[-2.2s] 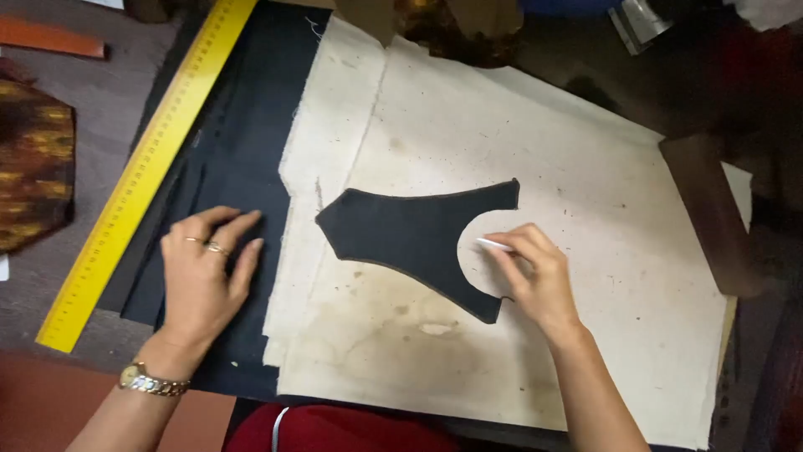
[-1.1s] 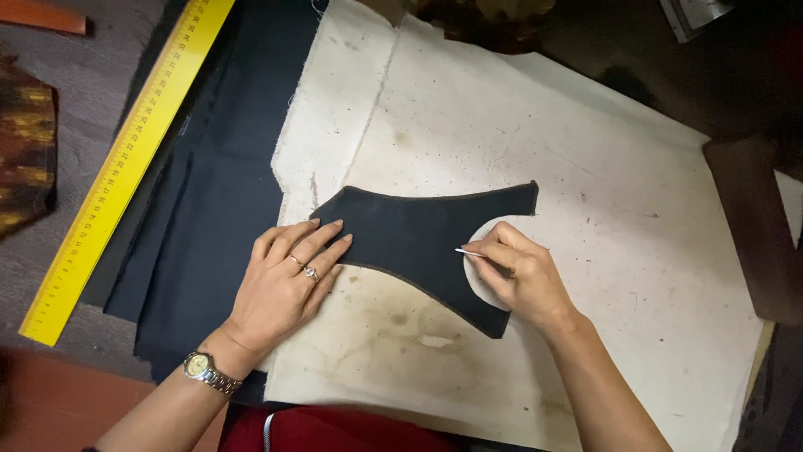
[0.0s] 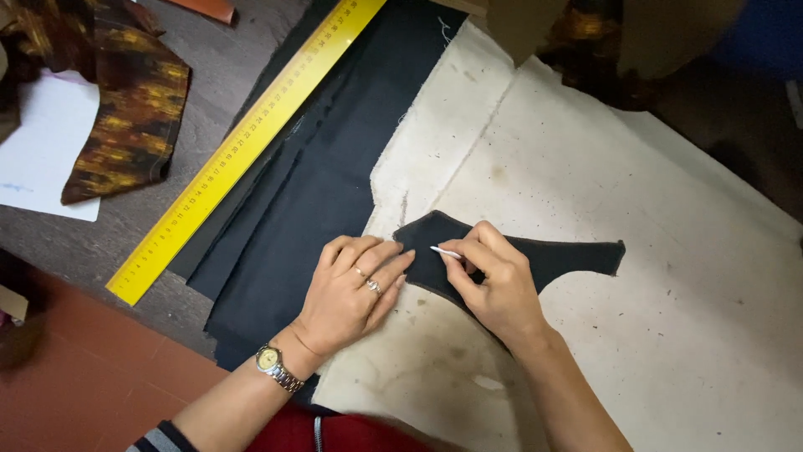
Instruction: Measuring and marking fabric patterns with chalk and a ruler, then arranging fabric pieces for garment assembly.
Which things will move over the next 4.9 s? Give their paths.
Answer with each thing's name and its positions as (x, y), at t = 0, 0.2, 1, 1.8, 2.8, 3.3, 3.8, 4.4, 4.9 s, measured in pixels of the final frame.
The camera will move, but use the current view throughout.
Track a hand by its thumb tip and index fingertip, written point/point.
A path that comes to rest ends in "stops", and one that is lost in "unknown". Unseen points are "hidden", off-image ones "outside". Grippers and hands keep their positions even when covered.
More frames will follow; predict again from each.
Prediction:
long yellow ruler: (246, 143) (246, 143) (254, 123) (477, 374) (573, 350) (574, 347) (574, 344) (569, 338) (577, 339)
white tailor's chalk: (445, 252) (445, 251) (557, 292) (573, 415) (659, 381) (656, 376) (653, 373) (650, 367) (585, 316)
left hand: (405, 277)/(413, 259) (407, 270)/(415, 248) (237, 186)/(200, 152) (438, 362)/(412, 340) (419, 311)/(430, 277) (420, 309)/(430, 275) (428, 315)/(438, 278) (438, 325)/(449, 281) (446, 324)/(445, 280)
right hand: (447, 254)/(440, 248) (447, 255)/(439, 249) (558, 298)/(555, 296) (569, 427)/(555, 415) (655, 380)/(654, 374) (652, 372)/(651, 367) (649, 372)/(646, 371) (646, 370)/(645, 361) (579, 322)/(578, 315)

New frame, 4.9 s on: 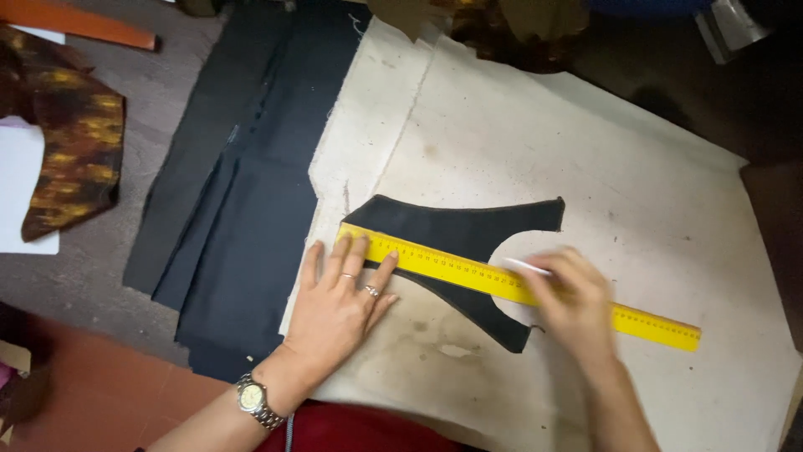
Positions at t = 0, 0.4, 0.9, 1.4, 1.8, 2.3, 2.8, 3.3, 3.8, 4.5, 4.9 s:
black Y-shaped fabric piece: (448, 232) (448, 232) (448, 232) (448, 232) (448, 232) (448, 232) (437, 280) (448, 280) outside (542, 289) (570, 317)
long yellow ruler: (509, 285) (510, 288) (516, 290) (501, 288) (522, 305) (610, 321) (620, 339) (656, 351) (712, 416) stops
white tailor's chalk: (526, 266) (371, 223) (471, 257) (573, 292) (537, 326) (610, 338) (619, 350) (650, 363) (484, 343) (602, 238) (649, 241)
left hand: (399, 294)/(392, 253) (417, 321)/(410, 260) (423, 323)/(426, 272) (398, 274)/(404, 251) (395, 266)/(406, 242) (338, 221)/(321, 213) (352, 230)/(324, 200) (353, 230)/(338, 225) (503, 319)/(521, 320) (439, 250)/(440, 216) (424, 256)/(424, 232)
right hand: (520, 273)/(520, 267) (380, 224)/(370, 219) (363, 227)/(362, 233) (579, 297)/(572, 286) (536, 332)/(528, 321) (619, 345)/(623, 343) (629, 355)/(630, 356) (659, 369)/(658, 370) (493, 345)/(499, 339) (611, 239)/(618, 237) (655, 245)/(661, 244)

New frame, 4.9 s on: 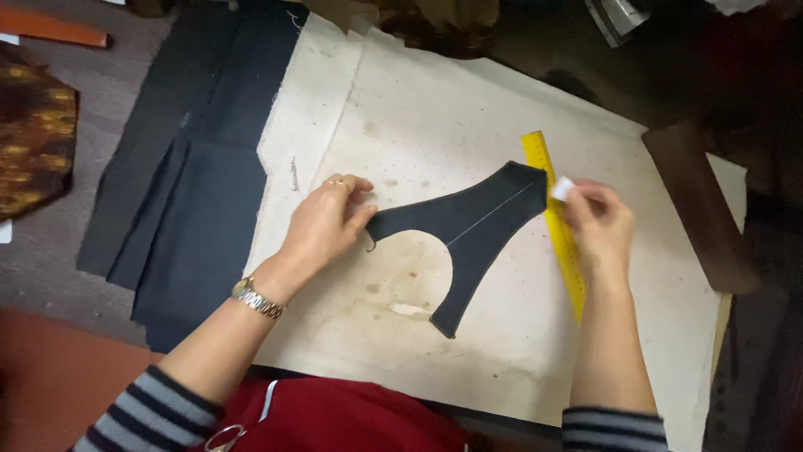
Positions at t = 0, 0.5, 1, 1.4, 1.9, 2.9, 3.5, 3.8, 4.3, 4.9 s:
black Y-shaped fabric piece: (474, 223) (440, 187) stops
long yellow ruler: (571, 270) (574, 281) (529, 245) (216, 202) (261, 170) (359, 191) (281, 227) (275, 254) (238, 262) (175, 319)
white tailor's chalk: (562, 188) (605, 287) (592, 247) (429, 189) (439, 202) (410, 209) (407, 207) (427, 204) (423, 204) (410, 204)
left hand: (369, 215)/(369, 194) (381, 230)/(393, 215) (357, 209)/(363, 191) (106, 11)/(195, 109) (381, 35)/(321, 97) (367, 221)/(349, 184) (325, 238)/(300, 203) (367, 219)/(353, 188) (363, 217)/(327, 190) (293, 264)/(301, 231)
right hand: (566, 190)/(573, 191) (601, 287)/(607, 293) (595, 257)/(599, 256) (441, 195)/(443, 200) (446, 202)/(446, 208) (418, 206)/(418, 210) (415, 205)/(413, 208) (435, 202)/(430, 203) (433, 201)/(428, 204) (411, 209)/(413, 199)

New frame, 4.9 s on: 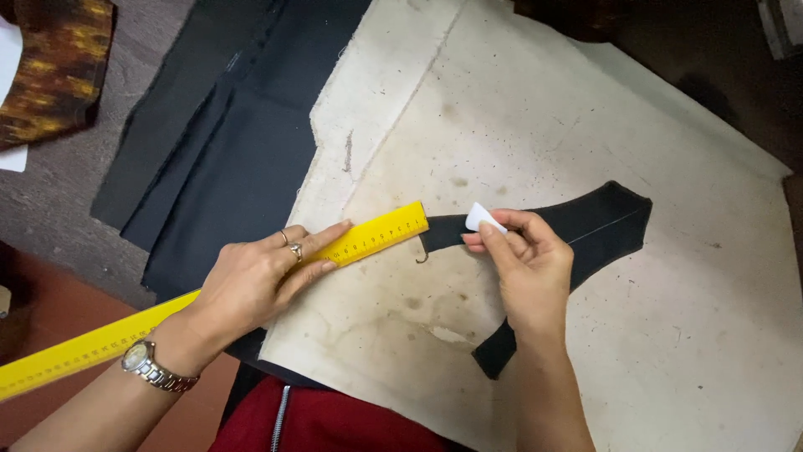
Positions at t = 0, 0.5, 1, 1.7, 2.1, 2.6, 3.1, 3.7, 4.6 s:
long yellow ruler: (182, 308) (178, 308) (176, 306) (179, 309) (177, 311) (182, 326) (189, 327) (191, 329) (165, 299)
white tailor's chalk: (482, 218) (466, 217) (461, 218) (440, 224) (434, 226) (474, 247) (455, 244) (442, 243) (529, 333)
left hand: (327, 264)/(344, 225) (327, 264)/(345, 227) (327, 263)/(343, 227) (327, 265)/(343, 230) (331, 266)/(339, 238) (327, 281)/(340, 234) (333, 287)/(347, 239) (335, 285)/(349, 241) (300, 256)/(318, 212)
right hand: (484, 226)/(487, 213) (470, 226)/(474, 214) (463, 227)/(465, 212) (440, 230)/(437, 217) (436, 232)/(429, 223) (476, 253)/(477, 235) (455, 247)/(456, 230) (438, 247)/(439, 234) (532, 347)/(536, 328)

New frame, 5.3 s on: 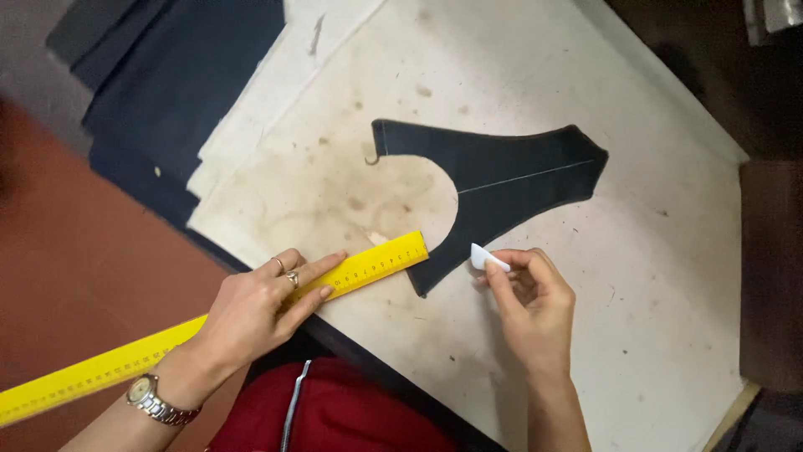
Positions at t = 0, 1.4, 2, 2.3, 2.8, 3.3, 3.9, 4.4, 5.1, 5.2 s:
long yellow ruler: (191, 331) (190, 362) (190, 368) (190, 367) (205, 385) (205, 387) (207, 388) (205, 394) (194, 380) (196, 376)
white tailor's chalk: (486, 257) (426, 265) (419, 265) (439, 296) (440, 284) (436, 284) (432, 284) (431, 294) (443, 282) (439, 279)
left hand: (321, 291)/(339, 251) (316, 310)/(330, 277) (320, 312)/(331, 281) (314, 312)/(326, 272) (329, 329)/(340, 288) (330, 333)/(340, 291) (331, 332)/(341, 291) (332, 332)/(342, 291) (316, 318)/(325, 276) (318, 316)/(328, 274)
right hand: (487, 266)/(488, 257) (428, 270)/(427, 258) (417, 271)/(414, 263) (441, 300)/(436, 296) (438, 291)/(438, 278) (432, 286)/(431, 275) (428, 287)/(428, 279) (430, 299)/(432, 308) (447, 288)/(442, 277) (440, 285)/(438, 272)

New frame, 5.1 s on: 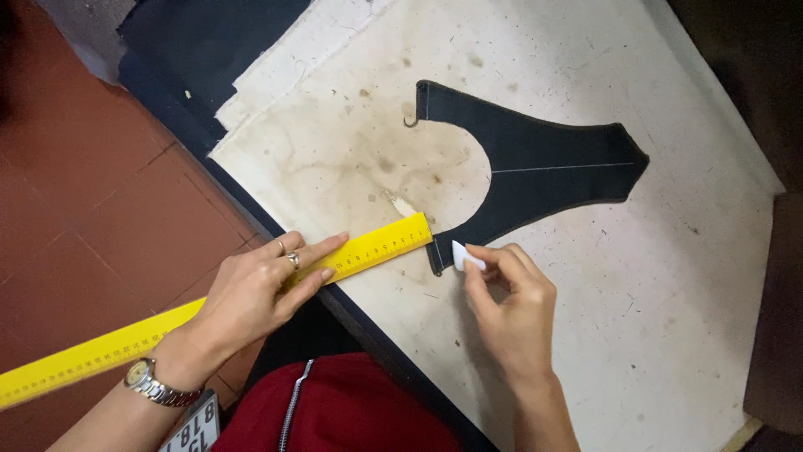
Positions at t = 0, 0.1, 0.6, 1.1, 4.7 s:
black Y-shaped fabric piece: (526, 168) (526, 168) (526, 168) (526, 168) outside
white tailor's chalk: (464, 256) (461, 252) (452, 244) (449, 244) outside
left hand: (324, 275)/(340, 233) (327, 273)/(343, 233) (326, 273)/(343, 240) (326, 271)/(342, 241) outside
right hand: (468, 263)/(464, 251) (462, 258)/(461, 244) (456, 250)/(451, 238) (452, 248)/(446, 236) outside

